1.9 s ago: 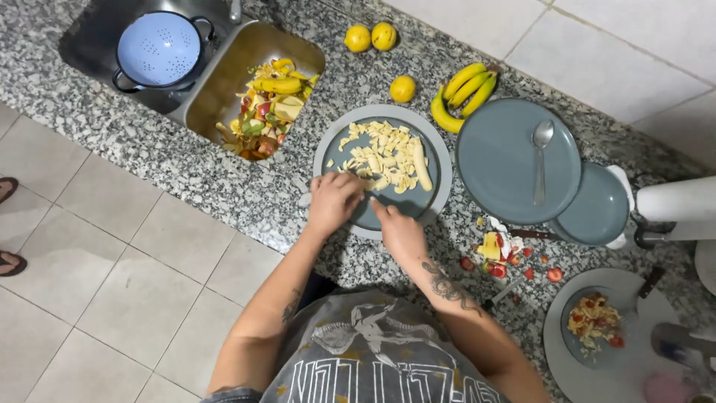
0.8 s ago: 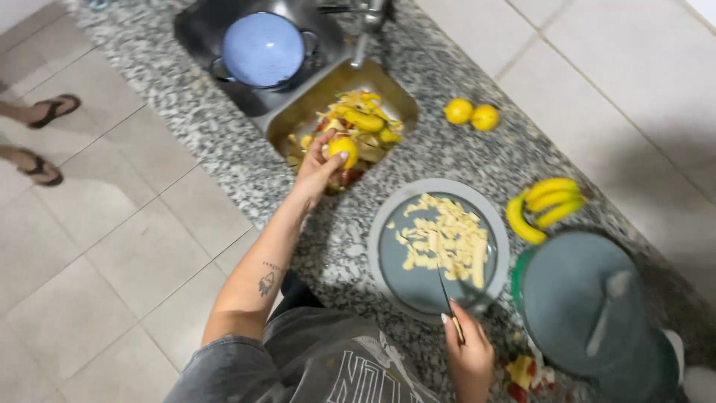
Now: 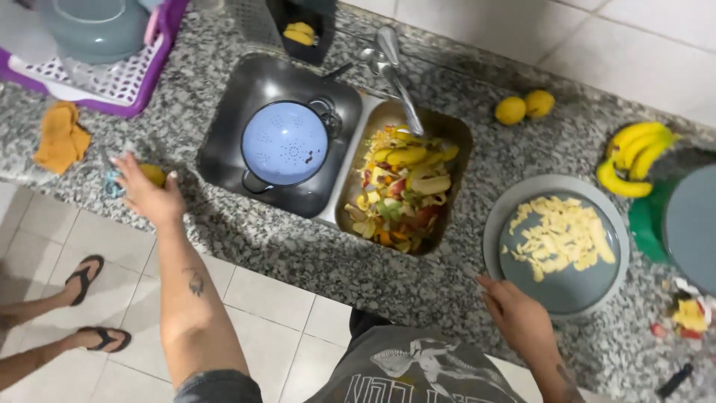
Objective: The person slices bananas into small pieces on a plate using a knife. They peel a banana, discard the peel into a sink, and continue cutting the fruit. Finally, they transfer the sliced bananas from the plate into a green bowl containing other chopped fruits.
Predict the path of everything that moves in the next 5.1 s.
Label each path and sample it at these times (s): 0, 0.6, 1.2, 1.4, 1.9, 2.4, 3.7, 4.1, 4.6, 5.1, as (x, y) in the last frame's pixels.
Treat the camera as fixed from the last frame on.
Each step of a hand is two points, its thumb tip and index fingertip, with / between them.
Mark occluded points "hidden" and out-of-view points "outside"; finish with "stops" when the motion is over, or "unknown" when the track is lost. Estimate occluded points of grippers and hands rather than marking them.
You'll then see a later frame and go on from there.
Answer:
knife with cream handle: (474, 276) (665, 324) (639, 306) (631, 300) (613, 288) (667, 310) (636, 309) (531, 258) (634, 284) (663, 306)
peeled banana piece: (602, 241) (602, 241) (602, 244) (605, 240) (567, 249) (567, 282) (557, 282) (557, 282) (557, 282) (585, 285)
left hand: (171, 177)/(125, 154) (600, 277)/(613, 268) (605, 235)/(610, 232) (601, 235)/(610, 229) (571, 265)/(560, 248) (573, 303)/(561, 279) (385, 295)/(369, 285) (292, 231)/(281, 218) (518, 281)/(518, 269) (602, 300)/(603, 290)
right hand: (484, 300)/(477, 278) (700, 355)/(679, 335) (708, 346)/(698, 329) (641, 319)/(631, 313) (638, 302)/(629, 293) (671, 322)/(662, 303) (642, 321)/(633, 307) (537, 280)/(535, 268) (641, 314)/(640, 301) (683, 335)/(669, 314)

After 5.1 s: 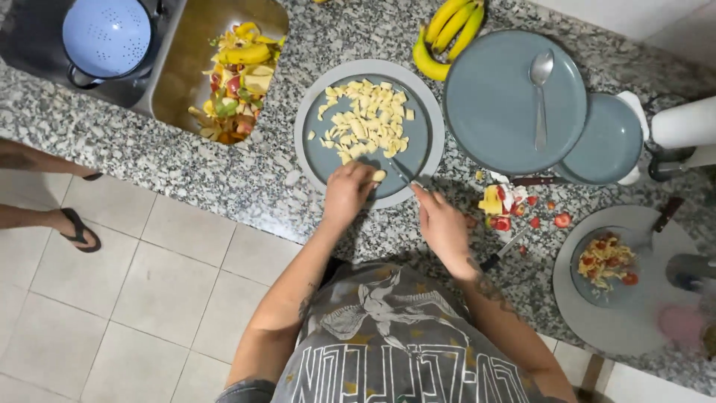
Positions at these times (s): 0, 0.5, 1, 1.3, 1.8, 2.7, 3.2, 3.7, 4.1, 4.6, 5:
knife with cream handle: (407, 177) (398, 178) (393, 179) (391, 176) (391, 176) (383, 180) (380, 181) (382, 180) (378, 179) (376, 182) (373, 182)
peeled banana piece: (376, 176) (375, 168) (376, 167) (374, 168) (373, 166) (365, 174) (363, 174) (361, 176) stops
left hand: (376, 184)/(375, 173) (378, 176)/(374, 167) (378, 178)/(373, 168) (377, 177)/(372, 167) (376, 178)/(370, 167) (367, 183)/(362, 173) (367, 184)/(360, 172) (367, 184)/(359, 174) (366, 184)/(358, 173) (360, 187)/(354, 178) (359, 188)/(353, 179)
right hand: (422, 205)/(413, 185) (411, 204)/(402, 186) (411, 205)/(400, 187) (408, 204)/(399, 186) (409, 204)/(398, 186) (400, 208)/(390, 189) (400, 210)/(387, 193) (400, 207)/(390, 188) (399, 206)/(387, 188) (395, 210)/(383, 193) (394, 209)/(381, 192)

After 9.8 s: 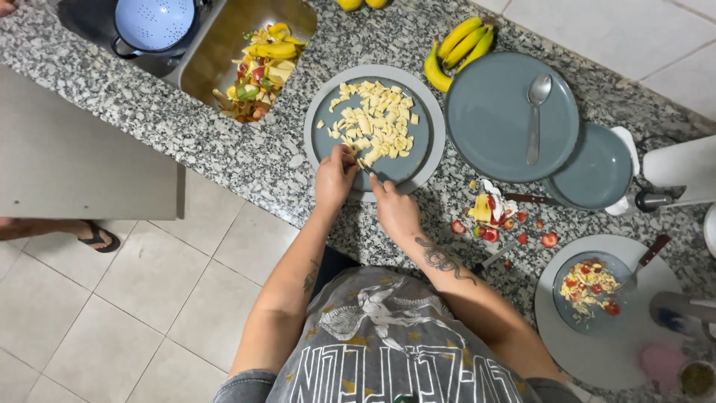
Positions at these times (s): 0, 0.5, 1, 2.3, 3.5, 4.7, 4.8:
knife with cream handle: (368, 170) (382, 170) (434, 185) (395, 167) (381, 131) (405, 152) (401, 160)
single whole banana: (434, 73) (434, 73) (434, 73) (306, 130) (331, 188) (376, 167) (376, 170)
pile of chopped banana: (373, 120) (373, 120) (373, 120) (373, 120) (372, 102) (368, 108) (368, 108)
left hand: (356, 169)/(349, 154) (369, 164)/(374, 156) (380, 115)/(376, 112) (278, 105)/(286, 105) (305, 166)/(311, 166) (370, 142)/(387, 122) (371, 144)/(385, 124)
right hand: (385, 198)/(374, 179) (398, 194)/(390, 177) (436, 198)/(434, 184) (411, 169)/(407, 167) (392, 146)/(390, 131) (368, 168)/(390, 168) (369, 171)/(392, 173)

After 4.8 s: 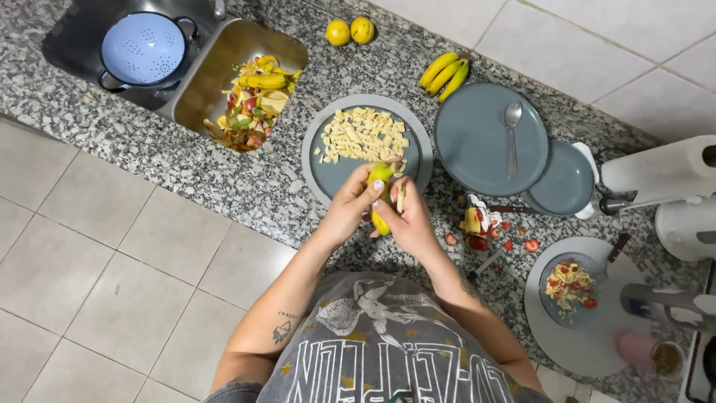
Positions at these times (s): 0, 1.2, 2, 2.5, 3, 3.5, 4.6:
knife with cream handle: (404, 188) (402, 178) (319, 114) (270, 76) (199, 34) (209, 57) (245, 34)
single whole banana: (380, 197) (385, 204) (333, 173) (224, 162) (172, 113) (190, 84) (215, 49)
strip of banana peel: hidden hidden (371, 235) (311, 114) (253, 107) (199, 101) (199, 101)
left hand: (382, 178)/(391, 159) (382, 194)/(397, 180) (314, 151)/(332, 151) (209, 144)/(222, 146) (160, 89)/(171, 82) (176, 61)/(176, 44) (138, 67)/(171, 61)
right hand: (376, 200)/(396, 199) (398, 201)/(398, 193) (373, 243)/(383, 236) (274, 97)/(295, 86) (194, 62)/(210, 63) (192, 83)/(209, 65) (221, 40)/(231, 32)

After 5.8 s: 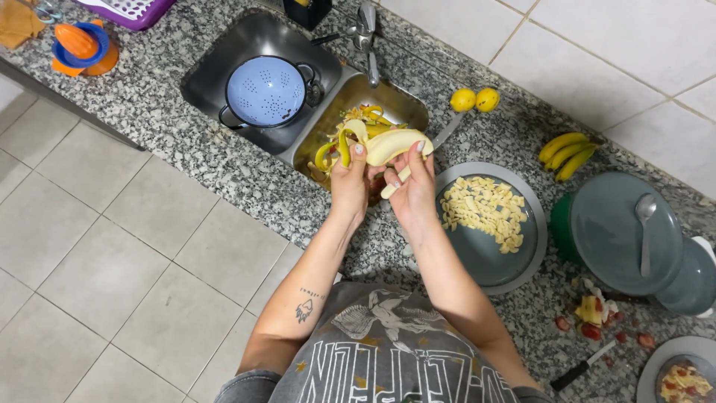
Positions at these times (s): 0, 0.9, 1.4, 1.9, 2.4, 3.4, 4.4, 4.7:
knife with cream handle: (427, 151) (497, 134) (497, 140) (440, 161) (437, 105) (403, 102) (410, 129) (440, 129)
single whole banana: (396, 142) (454, 138) (418, 146) (407, 148) (371, 158) (320, 195) (326, 200) (328, 202)
banana peel: (350, 137) (334, 122) (370, 129) stops
left hand: (360, 142)/(369, 143) (344, 125)/(323, 94) (411, 150)/(421, 141) (398, 161)/(401, 145) (366, 165)/(373, 156) (315, 202)/(320, 193) (321, 208)/(325, 200) (323, 210)/(326, 201)
right hand: (420, 141)/(411, 139) (470, 135)/(467, 127) (457, 151)/(463, 142) (413, 162)/(419, 158) (419, 110)/(421, 106) (383, 115)/(393, 103) (393, 158)/(418, 139) (421, 160)/(449, 135)

